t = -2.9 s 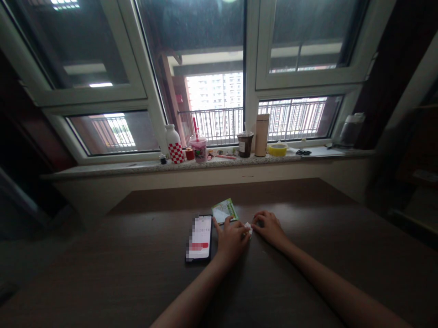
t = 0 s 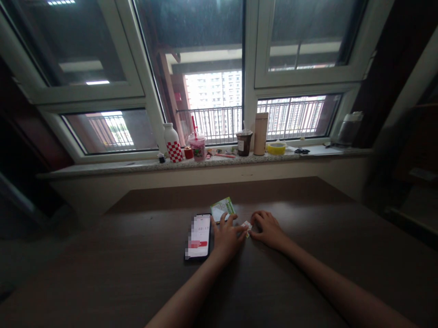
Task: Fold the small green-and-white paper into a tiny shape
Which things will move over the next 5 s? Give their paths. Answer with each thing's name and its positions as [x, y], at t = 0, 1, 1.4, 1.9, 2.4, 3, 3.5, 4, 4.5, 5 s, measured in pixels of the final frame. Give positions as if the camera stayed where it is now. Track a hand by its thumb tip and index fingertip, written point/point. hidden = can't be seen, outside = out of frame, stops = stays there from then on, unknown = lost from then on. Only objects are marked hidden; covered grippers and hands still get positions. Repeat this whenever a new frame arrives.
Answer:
right hand: [250, 231]/[252, 224] [250, 229]/[252, 224] [249, 235]/[252, 225] [251, 228]/[252, 225] [251, 226]/[252, 224] [251, 222]/[252, 223] [252, 222]/[252, 222] [250, 228]/[251, 223] [250, 234]/[250, 224] [249, 236]/[250, 224]

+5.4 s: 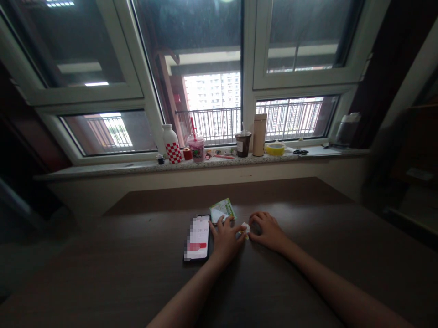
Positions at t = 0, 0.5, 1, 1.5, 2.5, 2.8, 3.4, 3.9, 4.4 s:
right hand: [250, 234]/[250, 225] [251, 227]/[251, 224] [251, 223]/[252, 223] [251, 226]/[252, 224] [249, 238]/[251, 226] [253, 235]/[250, 226] [254, 228]/[247, 224] [250, 231]/[247, 226] [248, 229]/[248, 228]

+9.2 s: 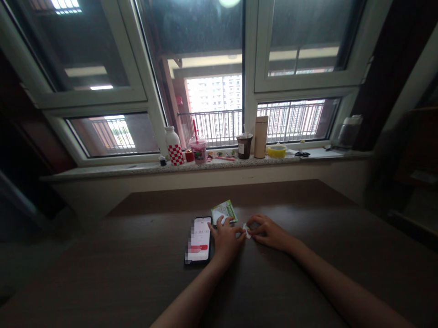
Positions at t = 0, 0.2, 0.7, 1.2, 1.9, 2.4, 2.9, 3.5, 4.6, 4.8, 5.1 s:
right hand: [252, 237]/[246, 237] [251, 237]/[246, 237] [251, 234]/[247, 236] [252, 236]/[246, 235] [251, 236]/[246, 236] [250, 231]/[246, 233] [248, 228]/[248, 227] [249, 234]/[249, 229] [248, 229]/[248, 228] stops

